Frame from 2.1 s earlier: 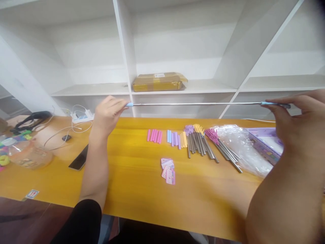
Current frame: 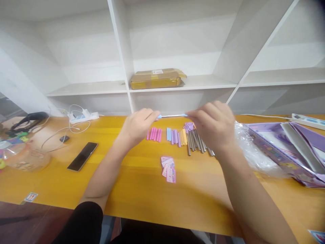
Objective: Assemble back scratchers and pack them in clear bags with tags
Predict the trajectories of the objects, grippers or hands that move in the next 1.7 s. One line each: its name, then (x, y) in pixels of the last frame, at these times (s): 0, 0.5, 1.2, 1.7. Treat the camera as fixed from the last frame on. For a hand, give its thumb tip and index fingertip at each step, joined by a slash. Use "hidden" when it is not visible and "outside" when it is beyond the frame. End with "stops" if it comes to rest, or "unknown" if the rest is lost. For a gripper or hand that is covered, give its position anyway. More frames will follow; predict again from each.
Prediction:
blue telescopic back scratcher: (173, 116) (192, 103) (191, 103) (168, 118)
left hand: (152, 116)/(155, 116) (130, 108)/(131, 107) (126, 108)/(128, 110) (150, 119)/(154, 118)
right hand: (190, 114)/(191, 117) (253, 98)/(263, 100) (250, 101)/(258, 102) (188, 114)/(185, 118)

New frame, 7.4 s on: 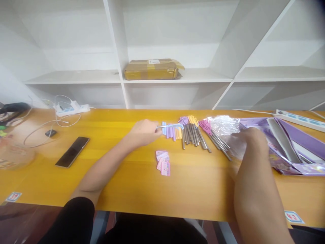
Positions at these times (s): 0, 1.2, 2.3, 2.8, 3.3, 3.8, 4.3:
blue telescopic back scratcher: (164, 127) (165, 118) (198, 117) (184, 121) (184, 119) (181, 120) (170, 112)
clear plastic bag: (238, 144) (181, 96) (137, 106) (127, 100) (141, 106) (138, 97) (126, 93)
left hand: (159, 131)/(155, 135) (183, 140)/(170, 131) (155, 102)/(151, 107) (146, 99)/(145, 103) (147, 102)/(149, 105) (169, 113)/(165, 113) (151, 100)/(150, 100)
right hand: (226, 126)/(244, 133) (180, 109)/(189, 114) (193, 115)/(195, 128) (183, 122)/(179, 126) (184, 120)/(177, 121) (180, 122)/(180, 110) (190, 125)/(191, 131)

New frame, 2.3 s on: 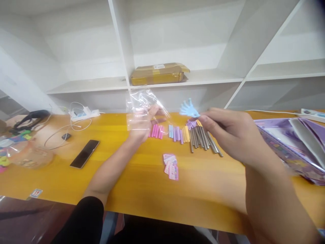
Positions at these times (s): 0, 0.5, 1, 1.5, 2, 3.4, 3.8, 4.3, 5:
blue telescopic back scratcher: (206, 120) (191, 124) (191, 122) (188, 123) (176, 115) (156, 110) (164, 112) (162, 111) (163, 109)
clear plastic bag: (144, 110) (134, 105) (148, 110) (145, 102) (134, 98) (154, 108) (162, 107) (160, 107) (158, 102)
left hand: (161, 106)/(157, 111) (152, 103)/(152, 107) (153, 106)/(156, 109) (175, 117)/(172, 116) (157, 104)/(157, 105) (174, 117)/(175, 118) (179, 122)/(179, 123) (172, 119)/(175, 118) (175, 122)/(177, 117)
right hand: (200, 118)/(203, 131) (190, 125)/(186, 129) (191, 123)/(184, 124) (186, 125)/(186, 113) (198, 128)/(199, 134) (179, 133)/(175, 135) (178, 130)/(175, 134) (179, 140)/(177, 140) (179, 129)/(181, 133)

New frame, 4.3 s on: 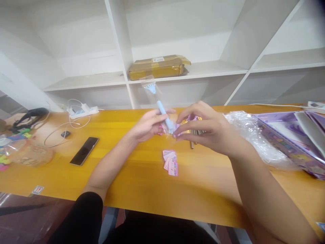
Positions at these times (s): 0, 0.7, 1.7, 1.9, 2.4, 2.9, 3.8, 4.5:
blue telescopic back scratcher: (160, 106) (160, 104) (161, 105) (162, 104) (162, 107) (158, 116) (151, 139) (152, 138)
clear plastic bag: (157, 102) (155, 96) (154, 90) (156, 93) (157, 97) (155, 106) (152, 135) (153, 134)
left hand: (170, 114)/(174, 113) (173, 118)/(176, 112) (179, 135)/(186, 116) (179, 135)/(186, 116) (178, 136)/(187, 119) (161, 110)/(166, 109) (158, 113)/(155, 115) (159, 111)/(154, 116)
right hand: (177, 136)/(175, 136) (178, 125)/(179, 129) (174, 126)/(179, 137) (175, 127)/(179, 139) (179, 127)/(180, 145) (170, 136)/(178, 144) (165, 162)/(167, 154) (173, 156)/(169, 154)

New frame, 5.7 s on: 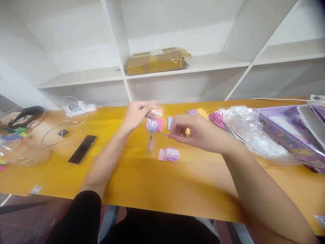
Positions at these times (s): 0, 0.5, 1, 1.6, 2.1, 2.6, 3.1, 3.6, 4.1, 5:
blue telescopic back scratcher: (151, 137) (155, 141) (158, 143) (156, 144) (156, 146) (155, 145) (156, 145) (157, 144) (157, 144) (148, 144)
clear plastic bag: (153, 131) (158, 133) (161, 135) (159, 137) (159, 138) (159, 138) (159, 138) (160, 138) (160, 139) (150, 138)
pink paper tag: (169, 134) (165, 117) (175, 107) (173, 105) (165, 120) (164, 121) (164, 122) (165, 119) (166, 120) (158, 119)
left hand: (158, 101)/(153, 114) (157, 103)/(161, 125) (167, 110)/(165, 123) (162, 107)/(167, 122) (163, 107)/(166, 122) (161, 105)/(167, 117) (161, 105)/(170, 114) (172, 124)/(172, 120) (172, 124)/(169, 123) (154, 125)/(163, 117)
right hand: (168, 135)/(179, 136) (172, 120)/(173, 126) (178, 110)/(182, 112) (180, 112)/(176, 102) (179, 118)/(164, 116) (177, 121)/(168, 117) (178, 120)/(170, 118) (176, 115)/(173, 112) (177, 124)/(171, 125) (147, 146)/(148, 144)

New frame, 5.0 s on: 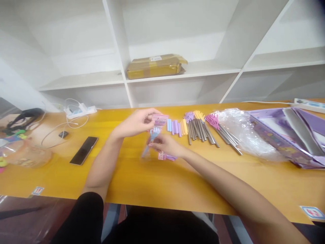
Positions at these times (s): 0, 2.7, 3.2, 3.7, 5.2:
left hand: (156, 125)/(164, 118) (149, 132)/(148, 132) unknown
right hand: (149, 145)/(149, 144) (252, 114)/(249, 115) (235, 121)/(231, 123) (235, 123)/(233, 125) (216, 131)/(220, 130)

